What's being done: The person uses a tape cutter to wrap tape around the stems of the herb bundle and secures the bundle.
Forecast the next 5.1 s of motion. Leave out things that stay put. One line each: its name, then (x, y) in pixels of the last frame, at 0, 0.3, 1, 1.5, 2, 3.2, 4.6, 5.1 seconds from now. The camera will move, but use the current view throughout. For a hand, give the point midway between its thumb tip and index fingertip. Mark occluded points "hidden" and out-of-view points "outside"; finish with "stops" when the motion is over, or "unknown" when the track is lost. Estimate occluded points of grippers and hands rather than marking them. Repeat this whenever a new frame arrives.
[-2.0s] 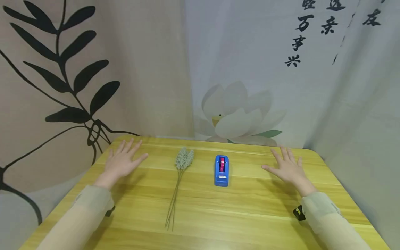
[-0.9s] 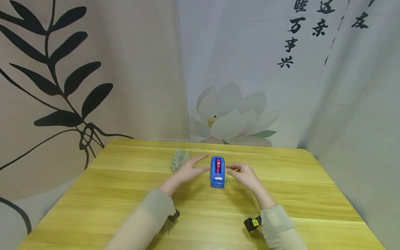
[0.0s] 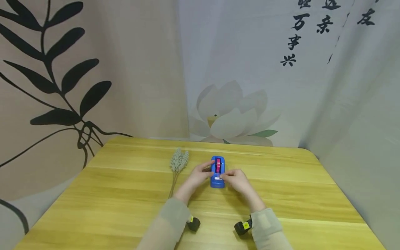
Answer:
right hand: (217, 176) (216, 177) (215, 177) (215, 176) (214, 174) (215, 186) (215, 195) (214, 197)

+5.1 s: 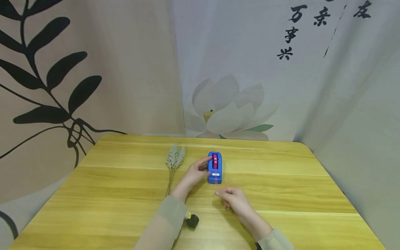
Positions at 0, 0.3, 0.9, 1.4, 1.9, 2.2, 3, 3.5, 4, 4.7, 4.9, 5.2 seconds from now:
left hand: (207, 165) (207, 165) (207, 165) (207, 165) (207, 165) (207, 165) (202, 160) (170, 167) (166, 186) (165, 191) stops
right hand: (212, 194) (213, 197) (212, 197) (213, 199) (211, 202) stops

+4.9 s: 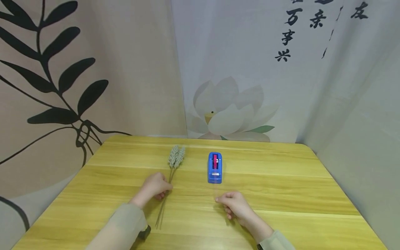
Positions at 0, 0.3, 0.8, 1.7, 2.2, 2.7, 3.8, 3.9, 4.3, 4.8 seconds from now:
dried herb bundle with pale green heads: (173, 171) (173, 171) (172, 172) (168, 174) (165, 168) (171, 187) (223, 191) (227, 191) (239, 192) (239, 188)
left hand: (165, 188) (164, 187) (162, 187) (143, 201) (133, 183) (133, 195) (190, 192) (194, 190) (204, 191) (206, 189)
right hand: (212, 201) (212, 201) (212, 202) (212, 202) (213, 197) (214, 187) (214, 183) (214, 184) (212, 190) (212, 193)

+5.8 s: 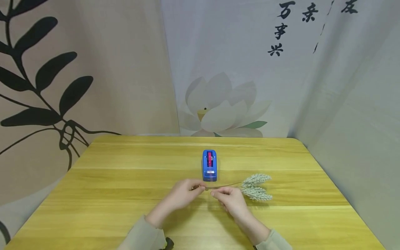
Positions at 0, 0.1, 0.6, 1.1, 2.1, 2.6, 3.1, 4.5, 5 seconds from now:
right hand: (208, 193) (208, 193) (208, 193) (207, 192) (210, 188) (211, 187) (208, 191) (220, 187) (215, 187)

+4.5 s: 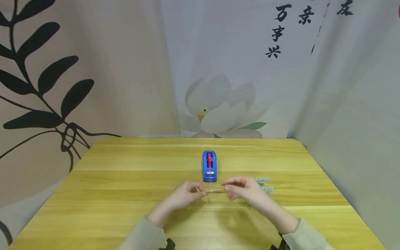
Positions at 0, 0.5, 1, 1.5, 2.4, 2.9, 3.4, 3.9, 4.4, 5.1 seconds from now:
right hand: (219, 187) (215, 187) (216, 196) (216, 193) (214, 193) (213, 193) (212, 193) (213, 192) (212, 188) (213, 188)

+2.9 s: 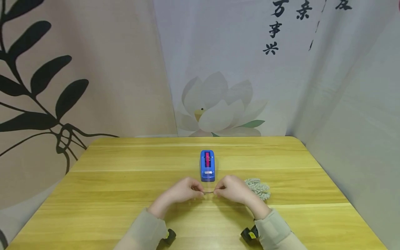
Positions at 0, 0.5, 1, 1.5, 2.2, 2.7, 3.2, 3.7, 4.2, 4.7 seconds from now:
left hand: (200, 195) (200, 194) (199, 194) (199, 193) (198, 193) (198, 192) (198, 192) (199, 189) stops
right hand: (211, 193) (210, 193) (211, 192) (209, 188) (210, 188) (211, 189) (209, 187) (209, 187) (210, 186) (211, 184)

